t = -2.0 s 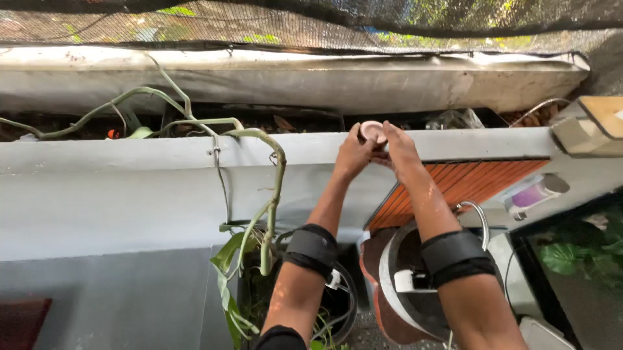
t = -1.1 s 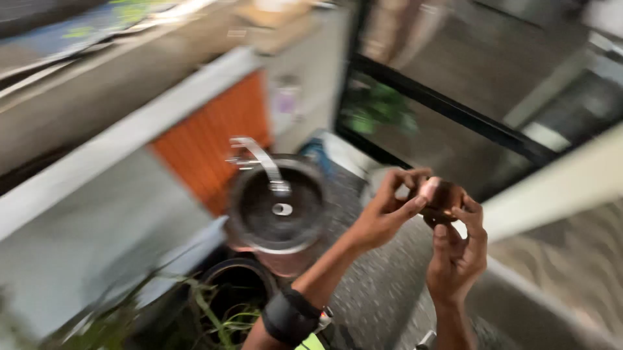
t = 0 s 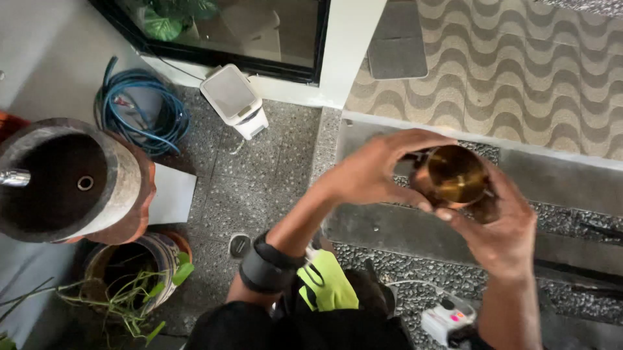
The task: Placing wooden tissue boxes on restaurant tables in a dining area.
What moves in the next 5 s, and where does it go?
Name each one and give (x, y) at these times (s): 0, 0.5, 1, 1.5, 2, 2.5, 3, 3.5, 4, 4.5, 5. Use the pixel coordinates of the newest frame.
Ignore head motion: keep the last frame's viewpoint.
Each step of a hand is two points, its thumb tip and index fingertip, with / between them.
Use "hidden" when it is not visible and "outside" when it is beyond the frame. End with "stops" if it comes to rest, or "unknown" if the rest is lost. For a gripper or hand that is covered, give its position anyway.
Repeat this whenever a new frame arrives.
copper metal cup: (453, 177) (424, 136) (394, 230) (406, 315) outside outside outside outside outside outside outside
left hand: (427, 213)/(452, 140) (417, 174)/(405, 109) (401, 291)/(352, 271) outside outside outside outside outside outside outside outside
right hand: (440, 207)/(468, 160) (436, 167)/(418, 105) (425, 245)/(366, 212) (439, 313)/(375, 304) outside outside outside outside outside outside outside

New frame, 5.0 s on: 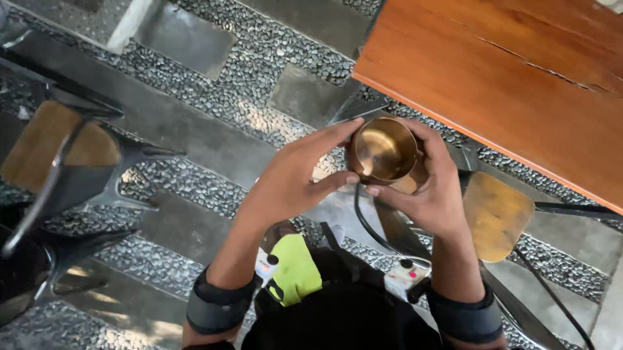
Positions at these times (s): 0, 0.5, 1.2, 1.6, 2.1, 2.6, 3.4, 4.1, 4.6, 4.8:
copper metal cup: (384, 150) outside outside outside (598, 52) (579, 51) (587, 47) (587, 47) (587, 47) hidden
left hand: (358, 183)/(361, 117) (442, 240)/(453, 177) (512, 164)/(524, 125) (507, 105)/(504, 95) (486, 104)/(497, 74) (487, 104)/(480, 79) (470, 90)/(458, 86) (304, 151)/(302, 155) outside/(121, 338) (98, 320)/(98, 308)
right hand: (367, 190)/(399, 123) (444, 243)/(484, 179) (527, 175)/(562, 134) (533, 110)/(534, 94) (524, 90)/(503, 96) (523, 82)/(505, 101) (513, 103)/(503, 110) (617, 140)/(618, 121) (499, 186)/(496, 163) (412, 132)/(406, 110)

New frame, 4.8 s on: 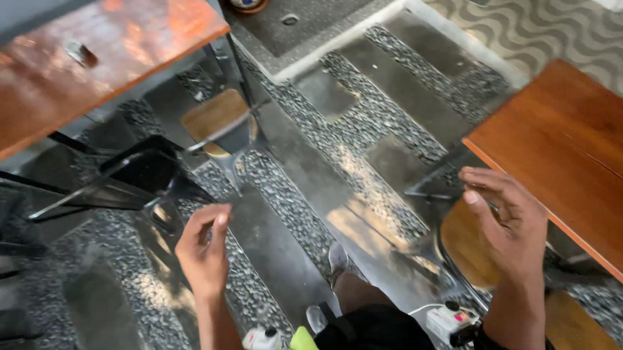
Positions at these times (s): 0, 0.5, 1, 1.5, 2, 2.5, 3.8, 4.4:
left hand: (222, 216)/(225, 211) (242, 116)/(240, 113) outside outside outside outside outside outside
right hand: (469, 193)/(470, 177) (455, 63)/(455, 54) outside outside outside outside outside outside

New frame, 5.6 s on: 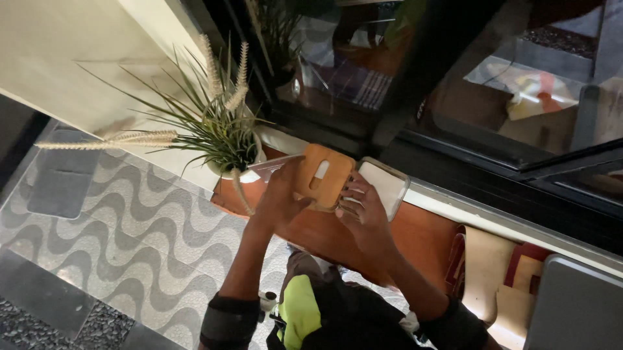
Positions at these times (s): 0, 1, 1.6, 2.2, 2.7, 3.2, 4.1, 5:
tissue box with slotted wooden lid: (323, 176) (376, 187) (375, 187) (375, 180) (375, 185) (376, 187) (295, 322) outside
left hand: (313, 202)/(302, 156) (355, 206)/(361, 168) (360, 212)/(360, 170) (365, 204)/(360, 161) (356, 205)/(360, 168) (355, 209)/(360, 172) outside/(220, 309) outside
right hand: (337, 213)/(345, 188) (388, 228)/(403, 200) (390, 224)/(401, 198) (391, 212)/(407, 180) (382, 214)/(408, 165) (373, 222)/(400, 163) outside/(299, 282) outside

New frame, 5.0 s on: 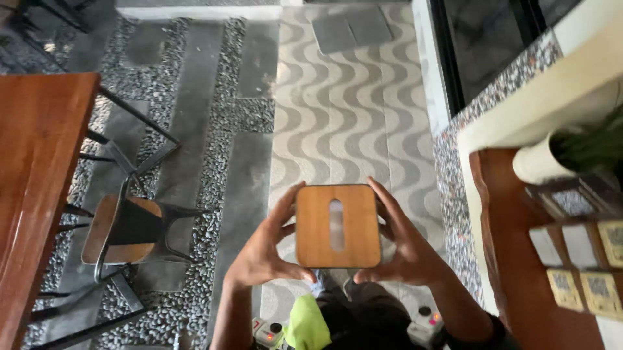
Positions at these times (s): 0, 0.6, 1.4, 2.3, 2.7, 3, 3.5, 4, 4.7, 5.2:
tissue box with slotted wooden lid: (337, 226) (337, 233) (235, 314) (160, 324) (28, 338) outside outside outside outside outside
left hand: (314, 283)/(297, 182) (311, 297)/(299, 191) outside/(178, 295) outside/(83, 336) outside outside outside outside outside outside
right hand: (357, 283)/(371, 182) (359, 292)/(375, 189) outside/(246, 246) (219, 349)/(158, 251) (104, 349)/(14, 271) outside outside outside outside outside

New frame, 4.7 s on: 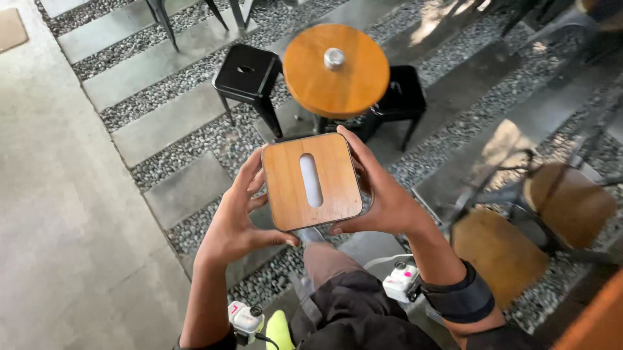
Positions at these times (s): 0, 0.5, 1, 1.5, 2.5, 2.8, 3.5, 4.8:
tissue box with slotted wooden lid: (311, 181) (251, 66) outside outside outside outside outside outside
left hand: (296, 245)/(263, 147) (233, 110)/(216, 41) outside outside outside outside outside outside
right hand: (332, 235)/(340, 130) (265, 108)/(280, 27) outside outside outside outside outside outside

